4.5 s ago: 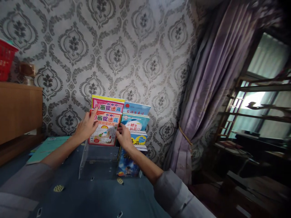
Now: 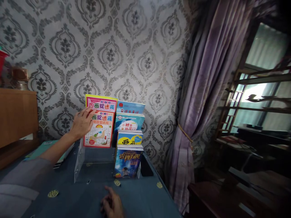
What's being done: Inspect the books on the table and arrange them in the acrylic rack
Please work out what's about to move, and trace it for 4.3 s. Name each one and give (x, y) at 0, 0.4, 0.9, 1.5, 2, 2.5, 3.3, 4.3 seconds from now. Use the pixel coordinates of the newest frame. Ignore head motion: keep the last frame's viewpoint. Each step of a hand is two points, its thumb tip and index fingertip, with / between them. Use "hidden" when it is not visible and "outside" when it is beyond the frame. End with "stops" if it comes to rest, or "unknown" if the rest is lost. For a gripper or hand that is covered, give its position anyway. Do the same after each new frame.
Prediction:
left hand: (92, 118)/(96, 110) (93, 118)/(97, 109) (94, 116)/(97, 109) (90, 113)/(84, 108) (89, 116)/(85, 115) unknown

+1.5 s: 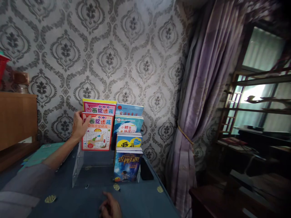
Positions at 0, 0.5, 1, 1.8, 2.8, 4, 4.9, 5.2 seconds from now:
teal Journey to the West book: (45, 154) (45, 154) (45, 154) (45, 154) (46, 155) (35, 173) (19, 216) outside
left hand: (89, 115)/(83, 111) (88, 119)/(84, 117) unknown
right hand: (98, 204)/(100, 193) (99, 205)/(100, 193) (99, 205)/(100, 194) (99, 205)/(99, 195) (99, 205)/(99, 196) (97, 207)/(96, 198) stops

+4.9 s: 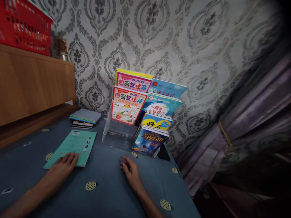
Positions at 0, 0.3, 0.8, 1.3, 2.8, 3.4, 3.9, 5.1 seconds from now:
teal Journey to the West book: (73, 148) (74, 157) (81, 173) (96, 176) (102, 172) (100, 173) (101, 175) (100, 172)
left hand: (63, 165)/(79, 156) (65, 176)/(81, 167) (74, 195)/(91, 182) (104, 194)/(114, 183) (103, 149)/(99, 148) (97, 156)/(100, 150) (93, 157)/(101, 153) unknown
right hand: (122, 163)/(120, 157) (121, 163)/(120, 157) (122, 163)/(119, 157) (123, 162)/(120, 157) (100, 200)/(95, 188) (111, 175)/(111, 161) (113, 170)/(116, 156) (113, 176)/(117, 164)

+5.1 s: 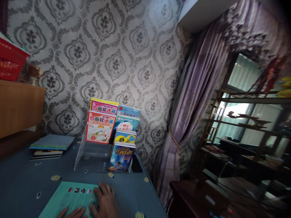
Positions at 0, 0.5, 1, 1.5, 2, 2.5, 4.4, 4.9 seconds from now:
teal Journey to the West book: (71, 205) (70, 205) (76, 192) (99, 171) (100, 181) (94, 192) (100, 174) (100, 174)
right hand: (87, 206)/(92, 190) (92, 209)/(94, 193) (102, 191)/(97, 198) (103, 187)/(104, 178) (106, 184)/(101, 186) (104, 195)/(102, 197) (97, 190)/(97, 181) (97, 186)/(100, 175)

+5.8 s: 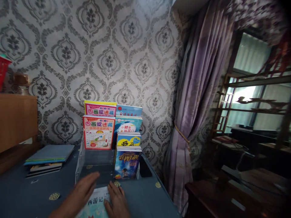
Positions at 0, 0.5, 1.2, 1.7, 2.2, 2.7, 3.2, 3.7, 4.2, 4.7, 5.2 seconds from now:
left hand: (93, 184)/(100, 175) (96, 122)/(101, 115) (97, 118)/(101, 113) (97, 118)/(102, 112) (97, 118)/(101, 112) (96, 120)/(101, 112) (93, 124)/(99, 115) (86, 143)/(93, 131) (81, 206)/(87, 198) (105, 197)/(111, 190) (107, 216)/(114, 209)
right hand: (104, 202)/(105, 185) (104, 203)/(105, 185) (105, 200)/(105, 185) (105, 201)/(105, 186) (105, 201)/(105, 186) (104, 201)/(105, 186) (106, 201)/(105, 186) (104, 200)/(104, 186) (108, 195)/(106, 185) (113, 187)/(109, 180) (111, 188)/(108, 181)

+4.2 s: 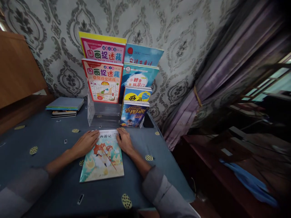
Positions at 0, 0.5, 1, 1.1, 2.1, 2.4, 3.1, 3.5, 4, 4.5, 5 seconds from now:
teal Journey to the West book: (104, 154) (104, 154) (104, 154) (104, 154) (103, 153) (102, 154) (102, 156) (116, 155) (119, 155) (117, 157) (116, 156)
left hand: (97, 139)/(101, 135) (115, 136)/(119, 132) (116, 145)/(121, 143) (116, 151)/(122, 149) (88, 149)/(91, 142) (91, 150)/(94, 142) (93, 155)/(97, 144) (110, 156)/(111, 146) (112, 141)/(114, 136) (112, 141)/(112, 135) (111, 139)/(108, 132)
right hand: (117, 135)/(115, 129) (121, 131)/(117, 126) (119, 131)/(116, 127) (118, 132)/(116, 127) (88, 175)/(90, 159) (107, 165)/(107, 149) (105, 167)/(107, 150) (123, 162)/(122, 148) (125, 141)/(123, 134) stops

